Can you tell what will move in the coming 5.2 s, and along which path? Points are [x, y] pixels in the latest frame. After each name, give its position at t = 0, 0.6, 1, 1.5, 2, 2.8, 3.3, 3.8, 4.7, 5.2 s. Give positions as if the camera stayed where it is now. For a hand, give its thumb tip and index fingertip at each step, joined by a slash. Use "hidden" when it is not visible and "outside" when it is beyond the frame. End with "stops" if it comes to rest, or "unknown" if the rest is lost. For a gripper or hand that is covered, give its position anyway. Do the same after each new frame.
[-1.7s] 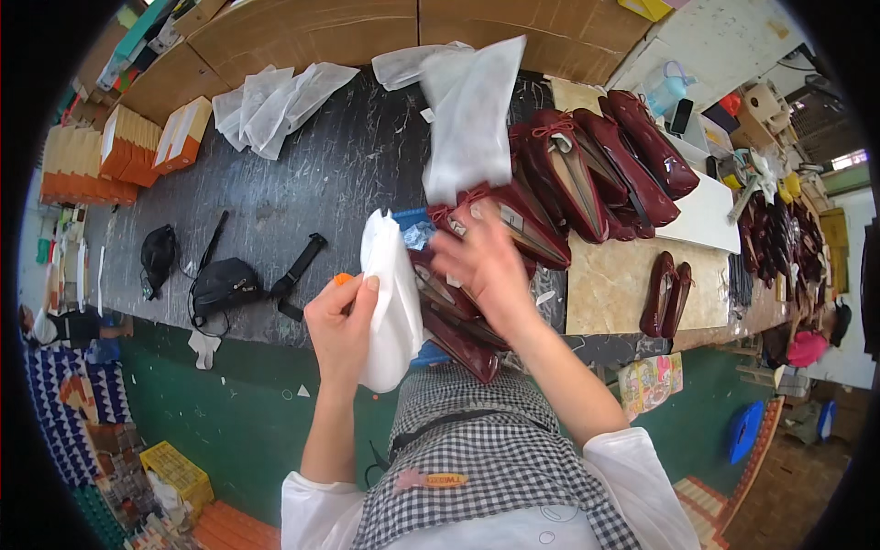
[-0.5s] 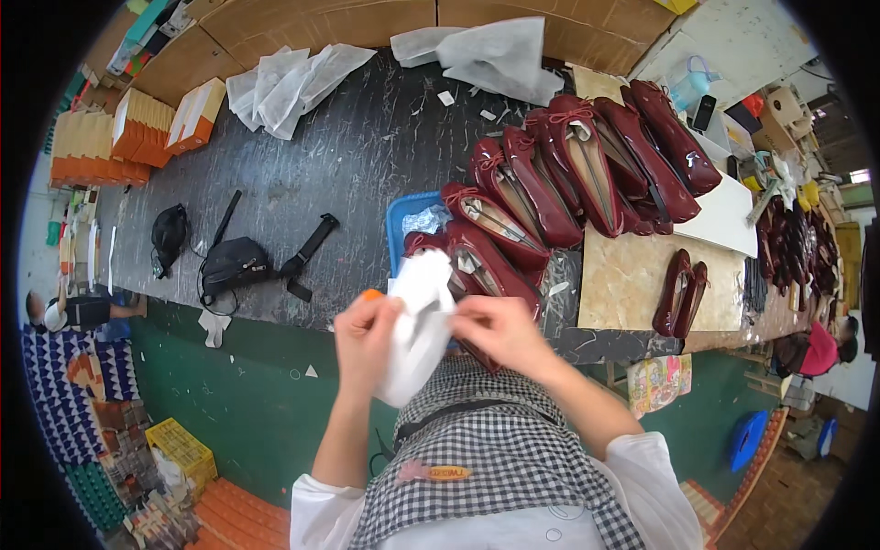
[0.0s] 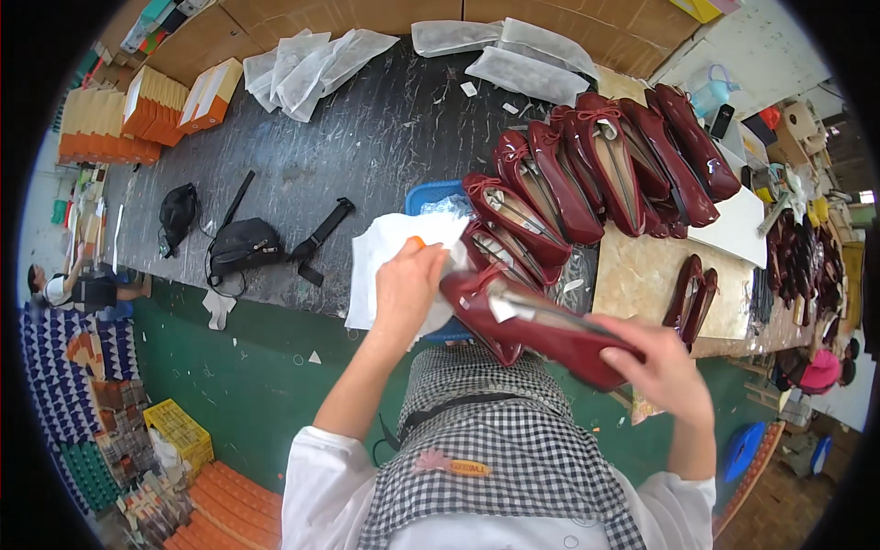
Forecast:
stack of white fabric bags: [399, 268] [435, 294] [416, 263] [453, 266] [463, 257] [390, 323] [406, 291] [436, 300] [443, 289] [442, 294]
burgundy ballet flat: [516, 220] [516, 220] [537, 251] hidden hidden hidden hidden hidden hidden hidden
burgundy ballet flat: [609, 162] [609, 162] [609, 162] [609, 162] [608, 197] hidden hidden hidden hidden hidden
burgundy ballet flat: hidden hidden hidden hidden hidden hidden [495, 255] [495, 255] [496, 288] [494, 292]
white fabric shoe bag: hidden hidden hidden hidden hidden hidden [449, 263] [539, 43] stops
left hand: [446, 259]/[441, 254] [411, 275]/[412, 277] [421, 243]/[415, 244] [447, 254]/[449, 255] [448, 226]/[442, 225] [362, 291]/[363, 299] [459, 312]/[458, 303] [412, 275]/[412, 274] [481, 302]/[477, 302] [479, 305]/[475, 304]
right hand: [598, 347]/[586, 309] [495, 281]/[495, 270] [576, 282]/[569, 253] [497, 254]/[491, 241] [634, 257]/[635, 216] [483, 289]/[475, 261] [489, 308]/[484, 278] [531, 277]/[529, 257] [505, 302]/[518, 273] [505, 313]/[505, 291]

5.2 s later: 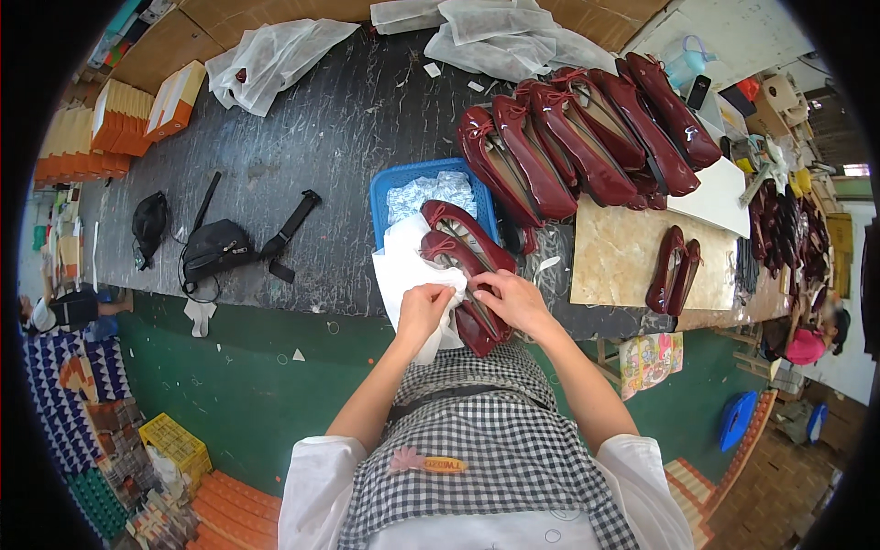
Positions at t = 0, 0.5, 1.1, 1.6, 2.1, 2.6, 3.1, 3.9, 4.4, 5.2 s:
stack of white fabric bags: [413, 282] [411, 279] [411, 277] [411, 279] [390, 284] [409, 264] [385, 302] [400, 265] [399, 299] [374, 257]
burgundy ballet flat: [465, 275] [465, 276] [468, 283] [468, 283] [461, 273] [533, 326] hidden hidden hidden hidden
white fabric shoe bag: hidden hidden hidden hidden hidden hidden hidden [435, 228] [482, 6] hidden
left hand: [451, 290]/[447, 290] [450, 290]/[446, 289] [443, 293]/[439, 292] [417, 282]/[413, 285] [358, 273]/[355, 270] [428, 269]/[423, 264] [364, 277]/[369, 278] [456, 299]/[455, 297] [358, 275]/[357, 277] [394, 270]/[396, 265]
right hand: [478, 296]/[476, 273] [481, 294]/[476, 269] [546, 347]/[556, 310] [531, 298]/[529, 282] [474, 305]/[480, 269] [577, 370]/[568, 323] [406, 292]/[406, 284] [484, 275]/[476, 251] [485, 289]/[479, 274] [449, 236]/[441, 212]

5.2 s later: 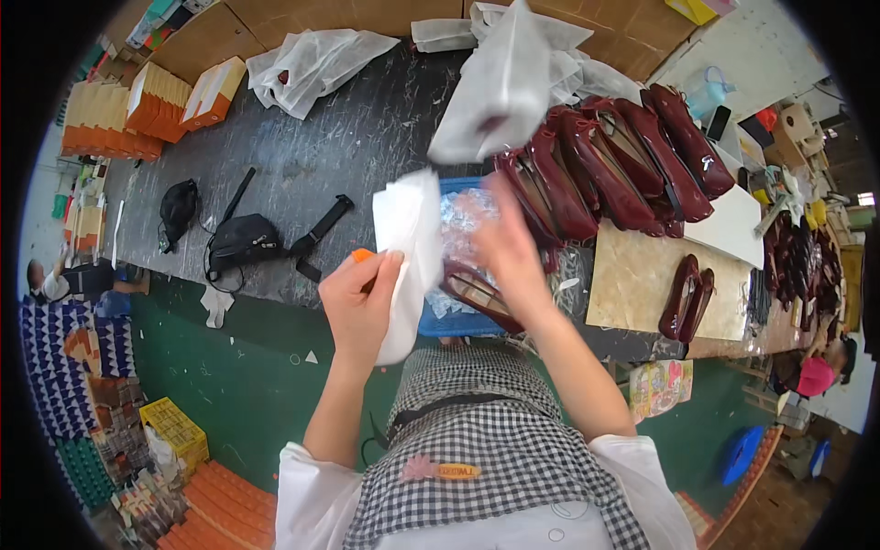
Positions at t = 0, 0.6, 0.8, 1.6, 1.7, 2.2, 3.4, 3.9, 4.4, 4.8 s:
stack of white fabric bags: [406, 261] [401, 282] [409, 274] [445, 284] [437, 283] [403, 277] [363, 261] [313, 263] [335, 266] [405, 258]
burgundy ballet flat: [478, 296] [489, 300] [498, 340] hidden hidden hidden hidden hidden hidden hidden
burgundy ballet flat: [561, 186] [561, 186] [561, 186] [551, 175] [545, 179] [492, 287] hidden hidden hidden hidden
burgundy ballet flat: [527, 192] [527, 192] [527, 192] [527, 192] [527, 192] [527, 192] [431, 323] hidden hidden hidden
white fabric shoe bag: [495, 89] [501, 49] [501, 49] hidden hidden hidden hidden hidden hidden hidden
white fabric shoe bag: hidden hidden hidden hidden hidden hidden hidden [350, 187] [325, 38] [325, 38]
left hand: [424, 275]/[426, 270] [395, 270]/[391, 271] [442, 283]/[441, 282] [438, 262]/[434, 263] [435, 259]/[429, 260] [409, 250]/[406, 250] [380, 261]/[378, 260] [321, 291]/[327, 297] [369, 257]/[372, 255] [409, 254]/[407, 254]
right hand: [478, 247]/[470, 225] [517, 334]/[520, 296] [530, 364]/[527, 324] [554, 230]/[567, 202] [551, 233]/[569, 195] [557, 347]/[537, 298] [483, 338]/[473, 314] [355, 230]/[349, 219] [382, 264]/[394, 277] [499, 258]/[500, 241]

